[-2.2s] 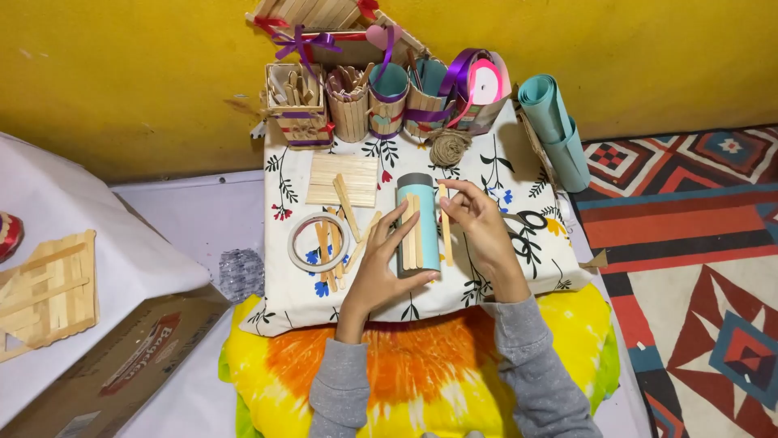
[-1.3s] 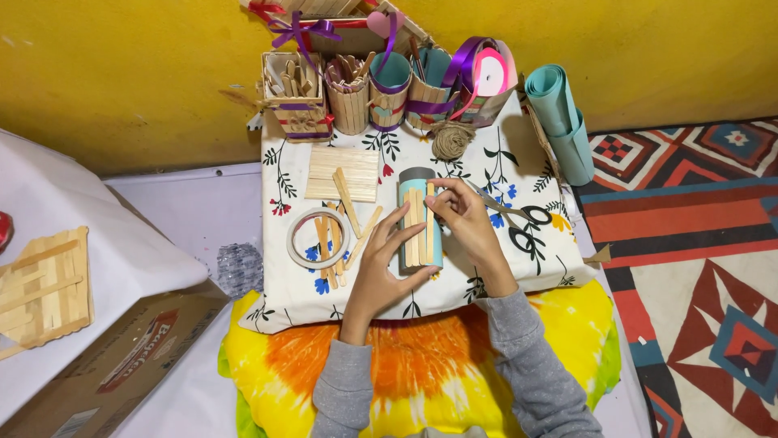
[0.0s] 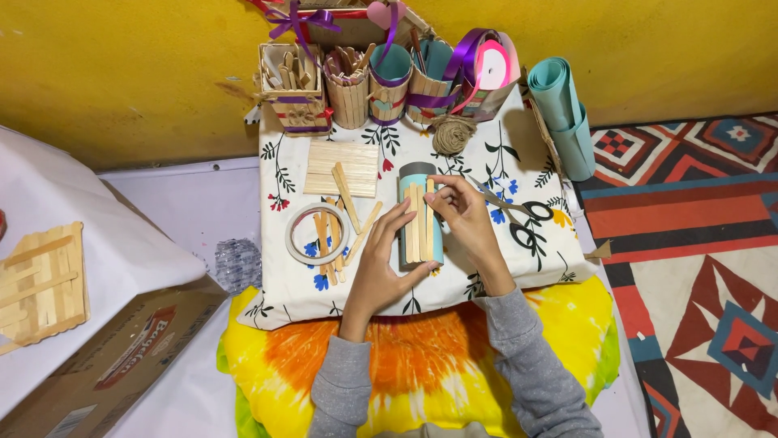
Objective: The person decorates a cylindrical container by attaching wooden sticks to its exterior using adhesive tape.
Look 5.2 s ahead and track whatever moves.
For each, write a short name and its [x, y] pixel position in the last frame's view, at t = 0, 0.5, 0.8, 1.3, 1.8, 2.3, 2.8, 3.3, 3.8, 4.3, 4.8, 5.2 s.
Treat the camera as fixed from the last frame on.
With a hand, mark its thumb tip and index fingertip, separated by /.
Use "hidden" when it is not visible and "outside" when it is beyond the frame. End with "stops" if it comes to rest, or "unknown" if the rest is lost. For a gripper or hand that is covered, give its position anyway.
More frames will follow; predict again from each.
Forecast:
left hand: [439, 265]/[418, 213] [438, 266]/[430, 222] [438, 265]/[431, 225] [438, 265]/[434, 227] [437, 264]/[435, 228] [439, 265]/[435, 230] [436, 264]/[432, 229] [436, 263]/[431, 228] [432, 264]/[403, 202] [434, 264]/[396, 200] stops
right hand: [427, 196]/[429, 177] [424, 197]/[428, 181] [427, 197]/[428, 180] [430, 198]/[432, 180] [429, 200]/[432, 178] [427, 200]/[432, 176] [425, 216]/[439, 182] [422, 194]/[437, 176] [423, 218]/[441, 198] [420, 218]/[438, 199] [408, 204]/[440, 178] [408, 217]/[442, 187]

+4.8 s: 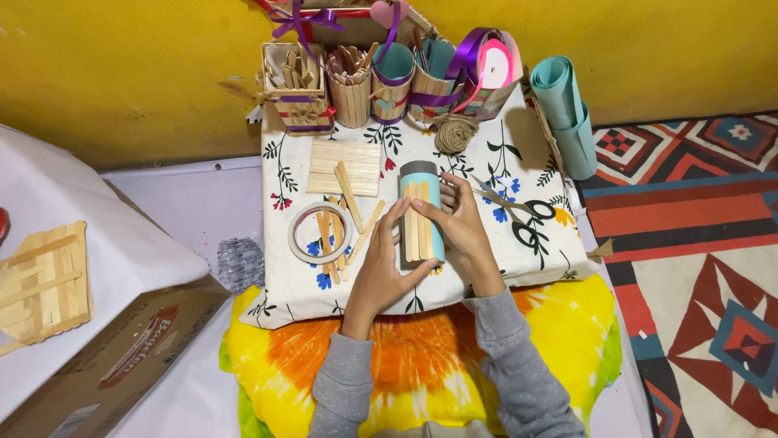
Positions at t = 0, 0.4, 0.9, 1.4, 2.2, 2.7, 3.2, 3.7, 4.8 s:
teal cylindrical container: [422, 214] [422, 215] [421, 214] [423, 215] [437, 144] [434, 142] stops
wooden craft stick: [427, 220] [428, 220] [428, 220] [434, 218] [430, 168] [429, 166] stops
roll of white adhesive tape: [320, 232] [320, 232] [320, 232] [320, 232] [320, 232] [320, 232] [320, 232] [316, 233] [294, 215]
left hand: [437, 262]/[399, 200] [436, 263]/[400, 199] [435, 263]/[401, 200] [436, 273]/[394, 200] [425, 248]/[403, 212] [429, 255]/[417, 230] [418, 253]/[412, 246] [333, 258]/[326, 251] [304, 233]/[295, 226]
right hand: [410, 203]/[442, 177] [410, 216]/[445, 186] [411, 223]/[440, 197] [421, 214]/[439, 202] [410, 172]/[443, 124] [408, 176]/[441, 121] [431, 171]/[472, 140] [380, 242]/[377, 230] [342, 240]/[339, 236]

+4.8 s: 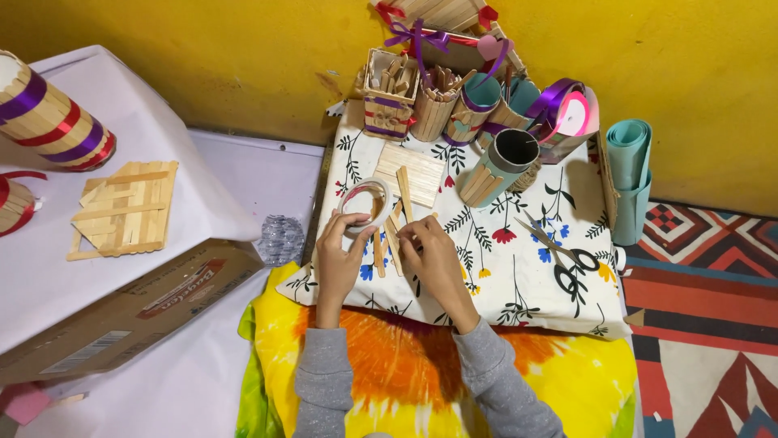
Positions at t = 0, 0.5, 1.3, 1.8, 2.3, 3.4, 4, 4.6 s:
wooden craft stick: [394, 247] [400, 244] [455, 257] [488, 254] [484, 255] hidden hidden hidden
roll of white adhesive tape: [363, 208] [366, 209] [368, 212] [380, 214] [381, 212] [483, 274] [488, 269] [484, 274]
left hand: [377, 225]/[370, 218] [380, 227]/[373, 222] [382, 232]/[379, 227] [402, 240]/[394, 227] [401, 236]/[394, 227] [491, 309]/[502, 240] [495, 296]/[506, 254] [498, 297]/[504, 262]
right hand: [403, 241]/[401, 237] [402, 266]/[402, 260] [470, 270]/[462, 256] [520, 268]/[510, 258] [510, 269]/[506, 253] [484, 291]/[496, 252] [493, 285]/[502, 254] [490, 288]/[498, 243]

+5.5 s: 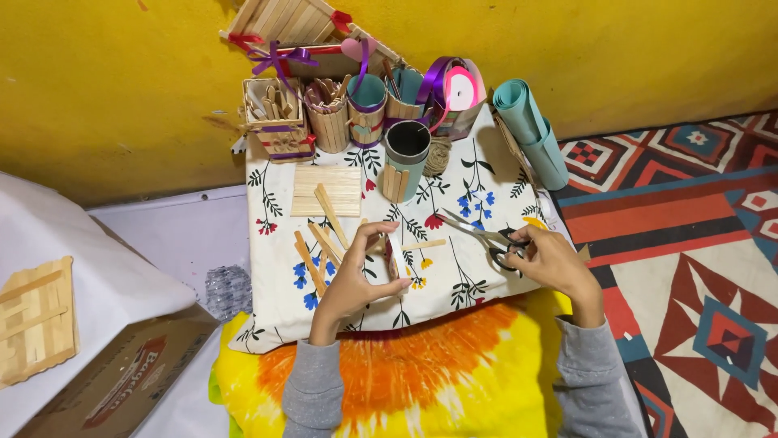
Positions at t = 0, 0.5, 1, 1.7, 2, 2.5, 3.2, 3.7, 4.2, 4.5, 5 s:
roll of white adhesive tape: [395, 258] [393, 254] [388, 257] [396, 264] [401, 259] [347, 241] [296, 253] stops
black-handled scissors: [491, 238] [497, 225] [449, 242] [453, 245] [471, 228] [491, 219] stops
left hand: [412, 284]/[394, 231] [409, 283]/[390, 229] [406, 287]/[397, 231] [408, 296]/[397, 226] [415, 291]/[382, 214] [368, 266]/[330, 206] [380, 293]/[376, 245] [403, 271]/[371, 223] [398, 256]/[400, 249] [406, 255]/[403, 250] [405, 249]/[402, 250]
right hand: [510, 259]/[517, 242] [509, 252]/[517, 228] [477, 262]/[475, 240] [479, 252]/[476, 240] [487, 257]/[492, 223] [498, 242]/[516, 218] [396, 259]/[391, 252] [430, 228]/[430, 227] [418, 244]/[419, 244] [415, 242]/[415, 244] [413, 232]/[415, 248]

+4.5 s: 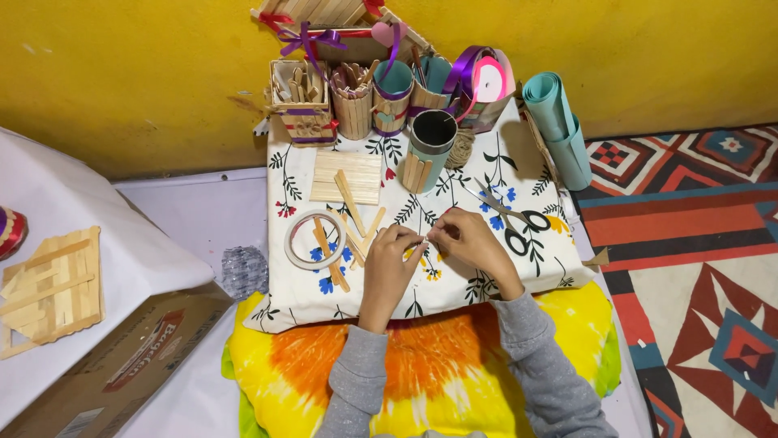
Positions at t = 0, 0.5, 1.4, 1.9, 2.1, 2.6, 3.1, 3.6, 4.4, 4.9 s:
wooden craft stick: [425, 240] [426, 238] [427, 235] [432, 235] [429, 236] [422, 234] [422, 235] [421, 234] [425, 234] [445, 211]
left hand: [425, 247]/[422, 242] [424, 242]/[420, 242] [425, 240]/[423, 236] [421, 245]/[415, 222] [415, 243]/[413, 222] [412, 239]/[405, 220] [412, 240]/[407, 224] [412, 240]/[410, 226] [418, 235]/[414, 234] [423, 207]/[427, 217]
right hand: [434, 235]/[434, 236] [433, 224]/[434, 241] [434, 231]/[436, 231] [447, 225]/[445, 229] [441, 230]/[443, 234] [437, 229]/[439, 235] [438, 228]/[439, 234] [437, 231]/[438, 235] [436, 231]/[436, 225] [459, 193]/[451, 190]

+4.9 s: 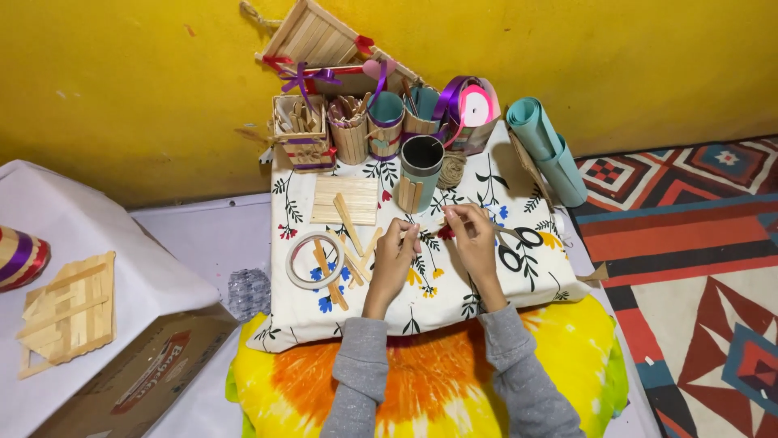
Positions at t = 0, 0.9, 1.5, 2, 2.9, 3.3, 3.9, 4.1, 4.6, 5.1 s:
wooden craft stick: [435, 229] [444, 226] [445, 225] [443, 228] [428, 255] [419, 249] [415, 237] [415, 238] [419, 242] [420, 242]
right hand: [448, 211]/[442, 209] [428, 231]/[449, 215] [436, 228]/[450, 206] [443, 224]/[450, 205] [423, 247]/[432, 204] [414, 255]/[425, 206] [419, 240]/[419, 232] stops

